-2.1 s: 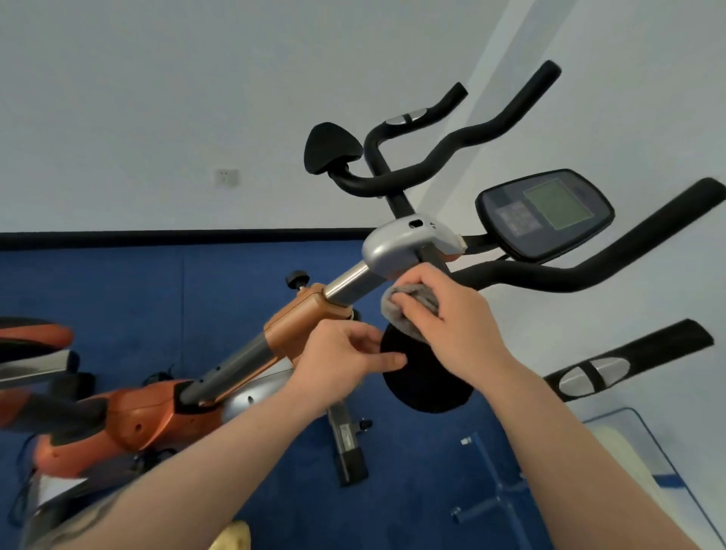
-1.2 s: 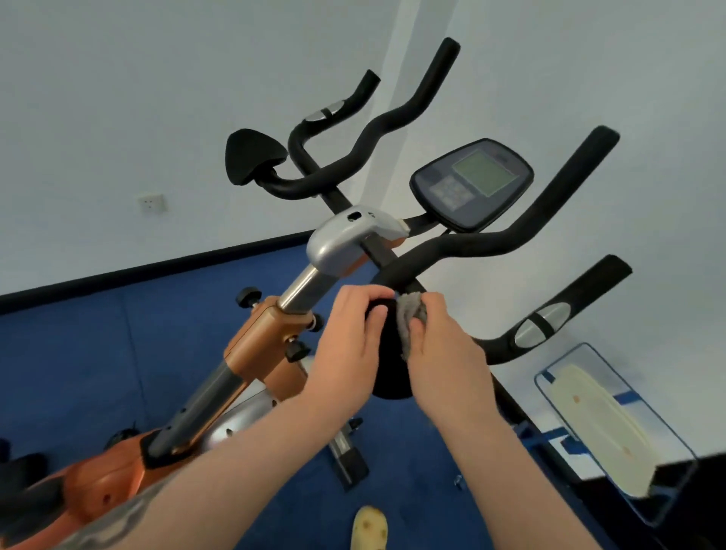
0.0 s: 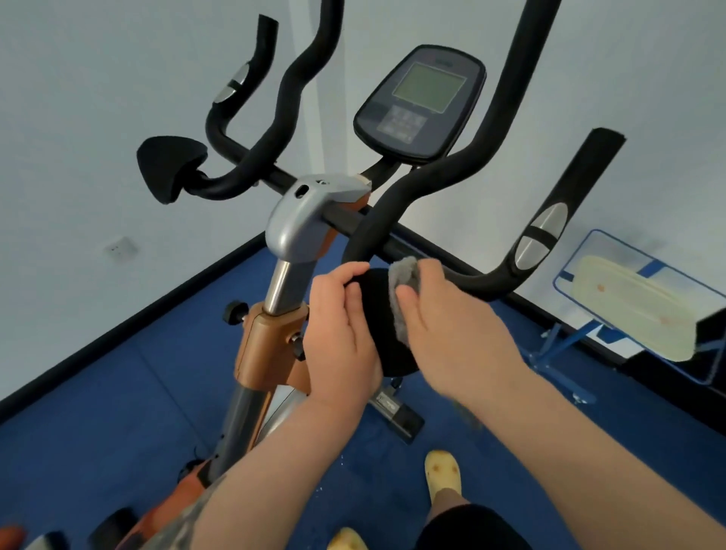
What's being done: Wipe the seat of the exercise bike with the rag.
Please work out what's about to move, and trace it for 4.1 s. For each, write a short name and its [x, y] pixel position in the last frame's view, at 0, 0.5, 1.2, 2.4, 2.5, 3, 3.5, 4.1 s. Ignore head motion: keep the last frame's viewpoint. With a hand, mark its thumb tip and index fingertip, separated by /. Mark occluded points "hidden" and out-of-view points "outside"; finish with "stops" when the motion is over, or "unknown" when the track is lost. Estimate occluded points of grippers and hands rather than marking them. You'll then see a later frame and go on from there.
grey rag: [404, 293] [349, 288] [329, 313] [386, 288] [407, 294] [414, 298] [390, 358] [341, 355]
left hand: [351, 281]/[366, 265] [354, 288]/[345, 293] [353, 339]/[338, 320] [348, 345]/[354, 327] [351, 347]/[356, 329] [361, 341]/[351, 320] [345, 329]/[356, 299] [328, 326]/[339, 313]
right hand: [397, 282]/[405, 284] [338, 266]/[356, 286] [316, 298]/[308, 307] [385, 289]/[377, 263] [407, 294]/[395, 269] [409, 311]/[424, 263] [365, 366]/[404, 344] [335, 348]/[342, 360]

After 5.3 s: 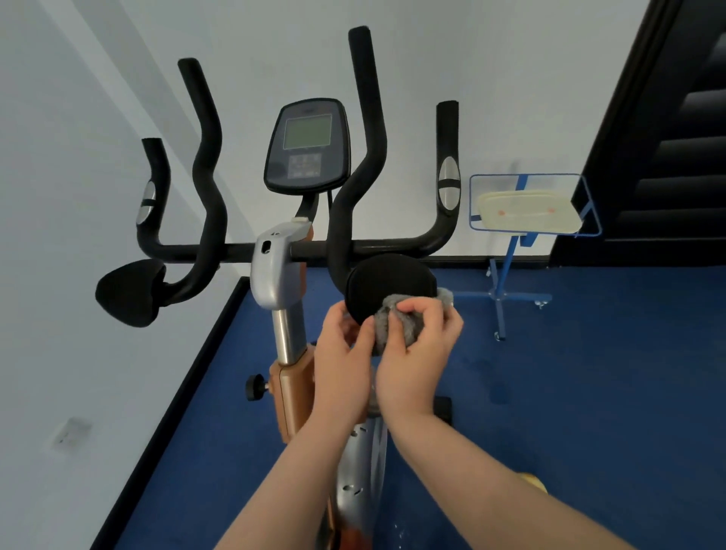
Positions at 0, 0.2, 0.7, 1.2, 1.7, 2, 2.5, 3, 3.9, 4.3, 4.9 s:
grey rag: [403, 318] [417, 290] [380, 277] [390, 285] [407, 271] [413, 277] [411, 262] [391, 263] [405, 281] [398, 281] [373, 281]
left hand: [371, 317]/[369, 300] [365, 299]/[356, 277] [344, 309]/[345, 281] [354, 297]/[339, 273] [378, 269]/[343, 254] [376, 291]/[345, 265] [357, 291]/[325, 272] [355, 290]/[343, 262] [358, 291]/[365, 271] [357, 298]/[357, 273] [352, 319]/[351, 288]
right hand: [397, 313]/[400, 308] [417, 274]/[412, 266] [376, 298]/[357, 279] [408, 298]/[381, 304] [406, 285]/[386, 270] [402, 285]/[384, 265] [404, 271]/[387, 251] [375, 266]/[360, 256] [397, 291]/[381, 285] [392, 295]/[371, 282] [372, 291]/[353, 290]

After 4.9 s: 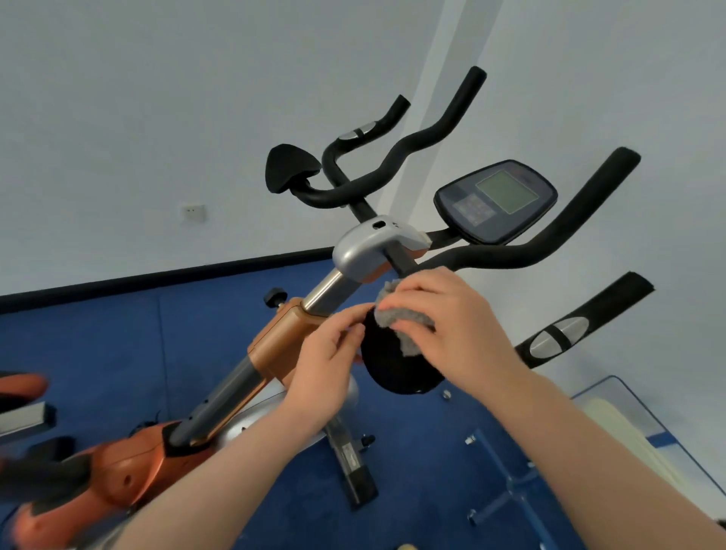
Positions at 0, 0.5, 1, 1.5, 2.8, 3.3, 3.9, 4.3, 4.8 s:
grey rag: [402, 320] [398, 358] [399, 350] [424, 359] [454, 363] [530, 329] [463, 315] [438, 301] [467, 331]
left hand: [361, 326]/[384, 307] [353, 328]/[382, 310] [366, 338]/[388, 308] [366, 336]/[383, 307] [403, 346]/[408, 306] [445, 343]/[444, 310] [449, 346]/[450, 328] [448, 345]/[448, 329] [452, 350]/[455, 331]
right hand: [393, 325]/[382, 307] [379, 368]/[368, 354] [378, 354]/[370, 341] [403, 369]/[390, 351] [434, 366]/[442, 339] [511, 317]/[512, 293] [459, 325]/[443, 302] [437, 304]/[424, 298] [456, 335]/[442, 322]

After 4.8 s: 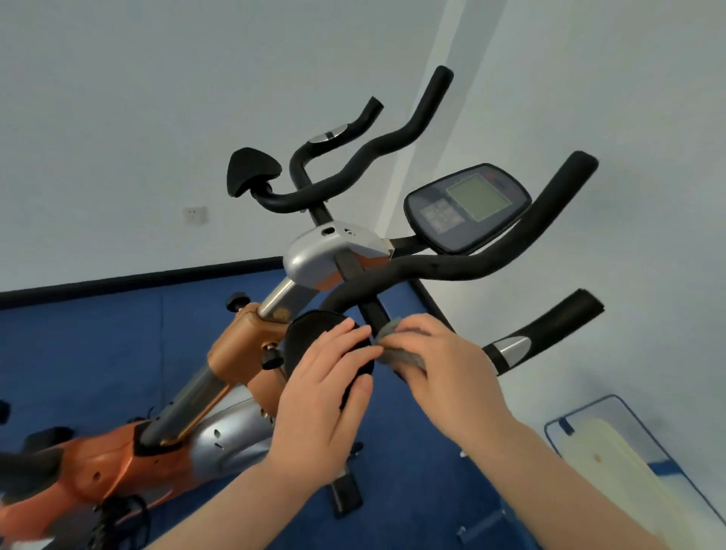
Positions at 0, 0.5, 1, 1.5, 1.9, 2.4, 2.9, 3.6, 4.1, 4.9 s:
grey rag: [397, 347] [412, 355] [483, 329] [499, 333] [618, 321] [582, 304] [592, 284] [590, 291] [543, 322] [480, 349]
left hand: [366, 369]/[380, 347] [366, 324]/[386, 319] [365, 325]/[383, 333] [452, 338]/[477, 340] [510, 311]/[537, 314] [523, 319]/[528, 331] [511, 319]/[526, 332] [511, 315]/[528, 327] [456, 348]/[462, 351] [386, 336]/[393, 332]
right hand: [384, 351]/[372, 336] [399, 379]/[400, 357] [481, 351]/[482, 330] [510, 355]/[503, 332] [607, 311]/[619, 286] [581, 285]/[572, 269] [619, 272]/[600, 257] [588, 293]/[609, 262] [521, 340]/[506, 312] [449, 362]/[431, 336]

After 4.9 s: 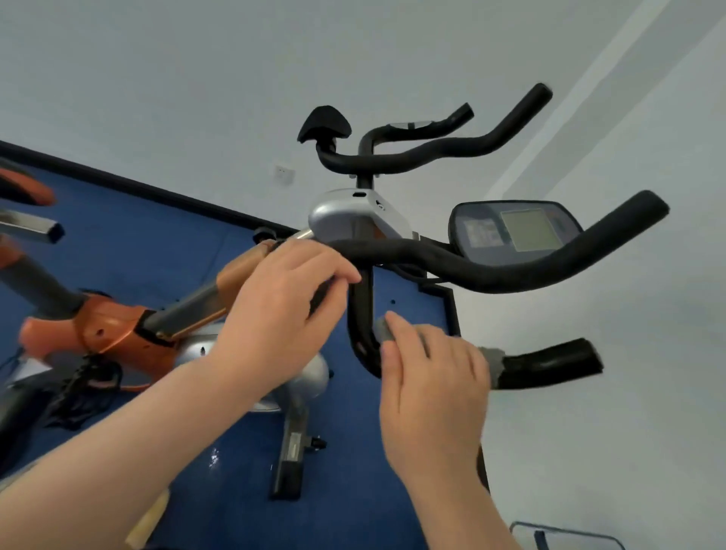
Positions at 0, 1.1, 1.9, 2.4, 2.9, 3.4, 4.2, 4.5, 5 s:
grey rag: [437, 346] [358, 294] [357, 277] [382, 333] [392, 347] [480, 354] [402, 352] [362, 341] [399, 351]
left hand: [341, 278]/[353, 283] [335, 270]/[331, 266] [329, 269]/[330, 266] [327, 279]/[327, 272] [376, 303]/[380, 313] [381, 347]/[388, 340] [369, 293]/[365, 318] [361, 283]/[355, 309] [349, 278]/[340, 304]
right hand: [395, 340]/[396, 314] [340, 294]/[344, 277] [347, 262]/[359, 255] [386, 334]/[400, 326] [388, 337]/[409, 337] [494, 343]/[502, 339] [402, 342]/[417, 339] [350, 345]/[361, 327] [393, 326]/[415, 339]

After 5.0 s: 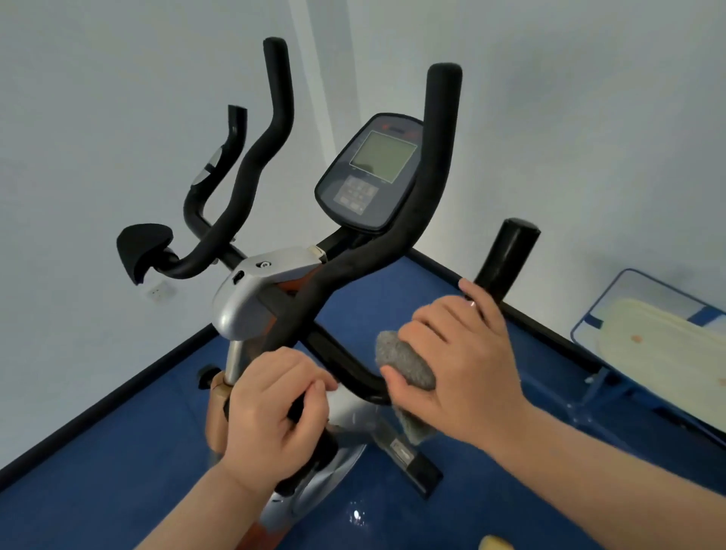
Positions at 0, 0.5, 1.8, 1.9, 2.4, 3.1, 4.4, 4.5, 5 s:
grey rag: [406, 369] [363, 369] [396, 371] [428, 354] [430, 354] [484, 264] [358, 382] [342, 377] [350, 390]
left hand: [312, 368]/[328, 389] [281, 364]/[305, 371] [289, 359]/[313, 374] [316, 352]/[340, 367] [370, 352]/[376, 367] [438, 385]/[419, 375] [276, 377]/[289, 372] [273, 375]/[287, 372] [283, 377]/[293, 383]
right hand: [382, 359]/[406, 344] [345, 377]/[371, 353] [394, 368]/[383, 340] [427, 332]/[408, 304] [408, 351]/[413, 342] [469, 246]/[455, 238] [372, 406]/[345, 372] [334, 378]/[309, 347] [345, 387]/[325, 365]

